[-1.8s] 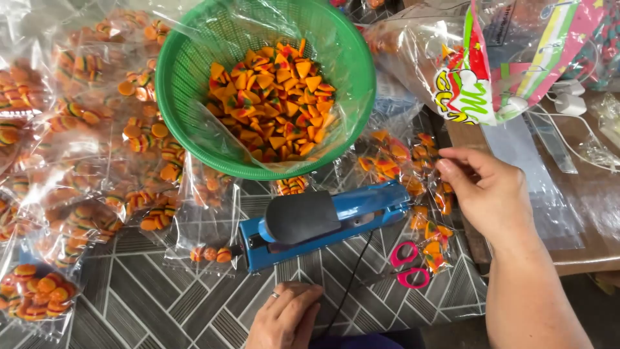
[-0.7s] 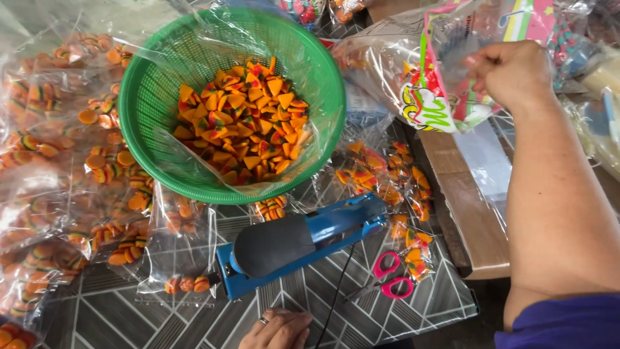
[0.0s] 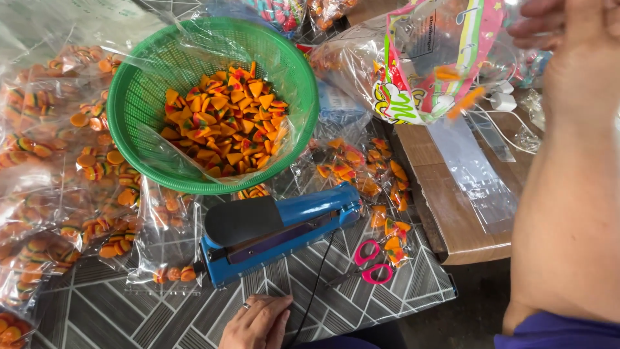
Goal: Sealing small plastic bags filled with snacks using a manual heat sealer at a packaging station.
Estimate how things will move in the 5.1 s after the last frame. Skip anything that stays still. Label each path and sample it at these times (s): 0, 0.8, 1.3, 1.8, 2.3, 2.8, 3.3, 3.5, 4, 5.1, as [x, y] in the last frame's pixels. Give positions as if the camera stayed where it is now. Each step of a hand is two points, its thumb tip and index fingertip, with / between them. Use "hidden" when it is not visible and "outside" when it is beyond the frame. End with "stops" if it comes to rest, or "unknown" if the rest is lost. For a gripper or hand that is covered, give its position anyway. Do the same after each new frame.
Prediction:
long clear bag with orange gummies: [455, 76] [341, 279] [307, 322] [303, 313] [275, 281] [279, 257] [285, 251] stops
clear bag with orange gummies: [469, 100] [348, 252] [378, 231] [361, 244] stops
left hand: [287, 312]/[290, 298] [359, 328]/[341, 282] [303, 291]/[307, 298] [303, 304]/[300, 301] [293, 293]/[284, 274] [291, 270]/[292, 268] [297, 259]/[298, 259] [298, 258]/[300, 257] [296, 256]/[301, 255] [312, 266]/[300, 273]
right hand: outside [363, 234]/[360, 233] [405, 160]/[406, 162] [295, 278]/[304, 287] [268, 300]/[255, 261] [299, 273]/[291, 266] [282, 166]/[293, 192] [279, 168]/[290, 189] [275, 176]/[309, 201] [277, 182]/[299, 204]

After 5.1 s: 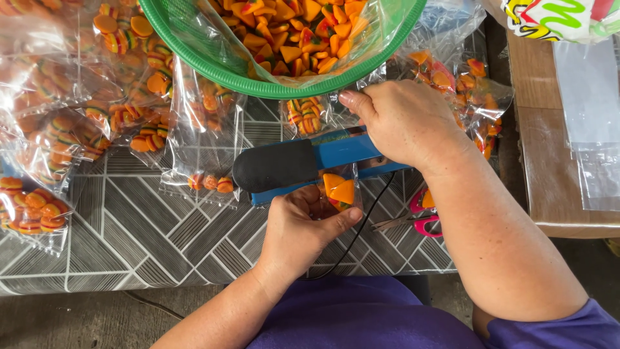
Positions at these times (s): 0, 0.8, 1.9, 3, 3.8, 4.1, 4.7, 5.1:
blue heat sealer with black handle: [334, 160] [337, 154] [343, 151] [343, 151] [338, 158] [336, 158] [334, 162] [333, 163]
long clear bag with orange gummies: [339, 187] [339, 191] [330, 190] [340, 194] [343, 200] stops
left hand: [369, 209]/[348, 212] [372, 215]/[351, 206] [351, 200]/[346, 208] [344, 206]/[349, 205] [347, 213]/[350, 209] [347, 213]/[350, 208] [352, 217]/[354, 208] [354, 216]/[354, 208]
right hand: [343, 94]/[361, 129] [352, 88]/[359, 122] [343, 195]/[320, 170] [477, 116]/[467, 107] [351, 81]/[348, 100] [350, 80]/[347, 102] [333, 98]/[372, 135] [336, 102]/[341, 119]

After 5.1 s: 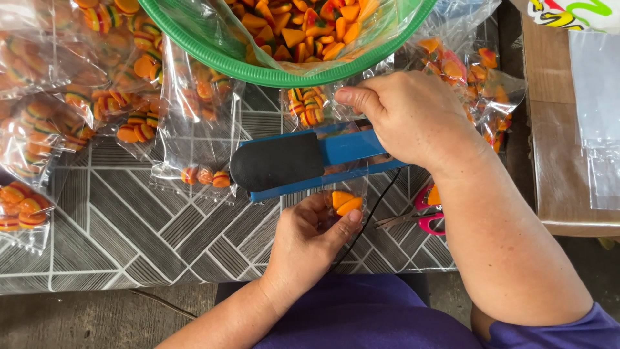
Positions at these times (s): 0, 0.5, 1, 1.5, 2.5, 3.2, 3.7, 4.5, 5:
blue heat sealer with black handle: [337, 157] [338, 156] [339, 158] [351, 154] stops
long clear bag with orange gummies: [346, 198] [347, 198] [345, 198] [345, 197] [349, 200] [356, 199] [361, 210] [341, 241] [346, 253]
left hand: [359, 214]/[358, 205] [359, 213]/[358, 205] [362, 212]/[352, 208] [357, 214]/[353, 206] [357, 218]/[359, 205] [363, 213]/[357, 172] [367, 237]/[356, 181] [326, 185]/[325, 186] [355, 202]/[357, 202]
right hand: [342, 91]/[346, 110] [344, 93]/[347, 111] [350, 75]/[360, 111] [417, 213]/[409, 192] [380, 191]/[370, 151] [382, 204]/[366, 199] [377, 193]/[358, 187] [356, 239]/[360, 206] outside

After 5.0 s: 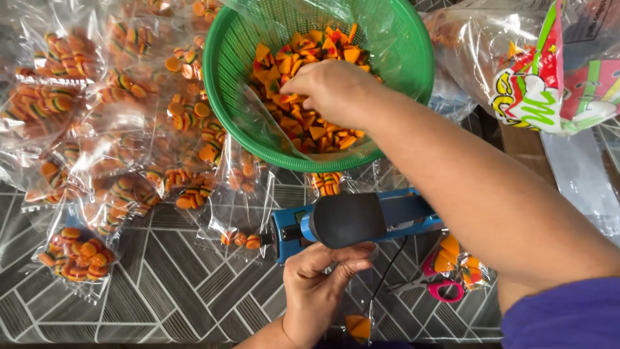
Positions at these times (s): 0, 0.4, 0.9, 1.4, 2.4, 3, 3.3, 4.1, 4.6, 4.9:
long clear bag with orange gummies: [358, 305] [352, 300] [359, 304] [363, 303] [400, 322] [389, 307] [387, 304] [403, 299] [405, 294] [413, 296]
left hand: [366, 262]/[367, 262] [362, 261]/[363, 256] [364, 263]/[371, 257] [373, 264]/[382, 251] [412, 297]/[419, 272] [395, 269]/[399, 261] [394, 265]/[400, 267] [434, 293]/[421, 231] [426, 285]/[412, 225] [429, 288]/[416, 226]
right hand: [313, 99]/[282, 90] [317, 100]/[301, 96] [347, 103]/[339, 94] [334, 120]/[329, 115] [434, 300]/[425, 305] [416, 264]/[389, 255] [412, 261]/[392, 254] [431, 265]/[421, 260] [430, 263]/[417, 247] [437, 253]/[428, 277]

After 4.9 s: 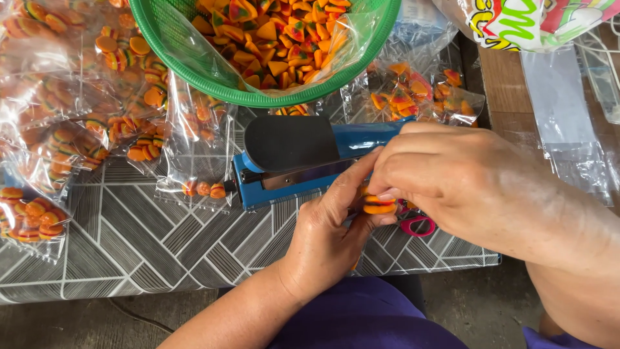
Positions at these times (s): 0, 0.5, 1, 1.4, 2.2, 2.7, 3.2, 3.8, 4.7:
long clear bag with orange gummies: [371, 221] [367, 218] [365, 213] [418, 202] [375, 226] [357, 216] [343, 221] [339, 224] [319, 215]
left hand: [391, 215]/[376, 152] [393, 216]/[371, 149] [384, 213]/[367, 155] [372, 228]/[375, 176] [383, 242]/[374, 213] [366, 218]/[357, 207] [355, 213]/[342, 189] [340, 215]/[325, 213] [339, 219]/[326, 212]
right hand: [391, 173]/[383, 199] [385, 213]/[361, 186] [378, 208]/[378, 206] [429, 204]/[418, 212] [400, 234]/[369, 207] [381, 193]/[368, 180] [361, 195]/[358, 198] [362, 196]/[357, 206] [338, 168]/[327, 179]

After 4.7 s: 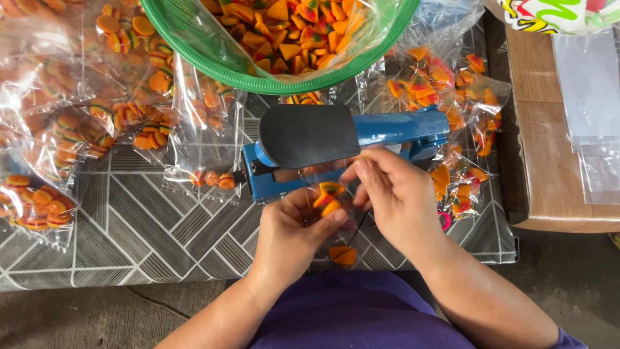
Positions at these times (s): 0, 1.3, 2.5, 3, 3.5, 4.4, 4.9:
blue heat sealer with black handle: [344, 145] [333, 150] [330, 155] [330, 156] [328, 157] [344, 149] [344, 143]
left hand: [356, 212]/[341, 205] [342, 199]/[343, 192] [346, 207]/[344, 191] [347, 206]/[344, 199] [343, 199]/[345, 198] [352, 199]/[342, 194] [348, 198]/[341, 191]
right hand: [357, 160]/[345, 170] [349, 77]/[343, 110] [324, 103]/[375, 138] [324, 105]/[373, 138] [326, 105]/[363, 134] [386, 93]/[375, 112] [361, 189]/[340, 150]

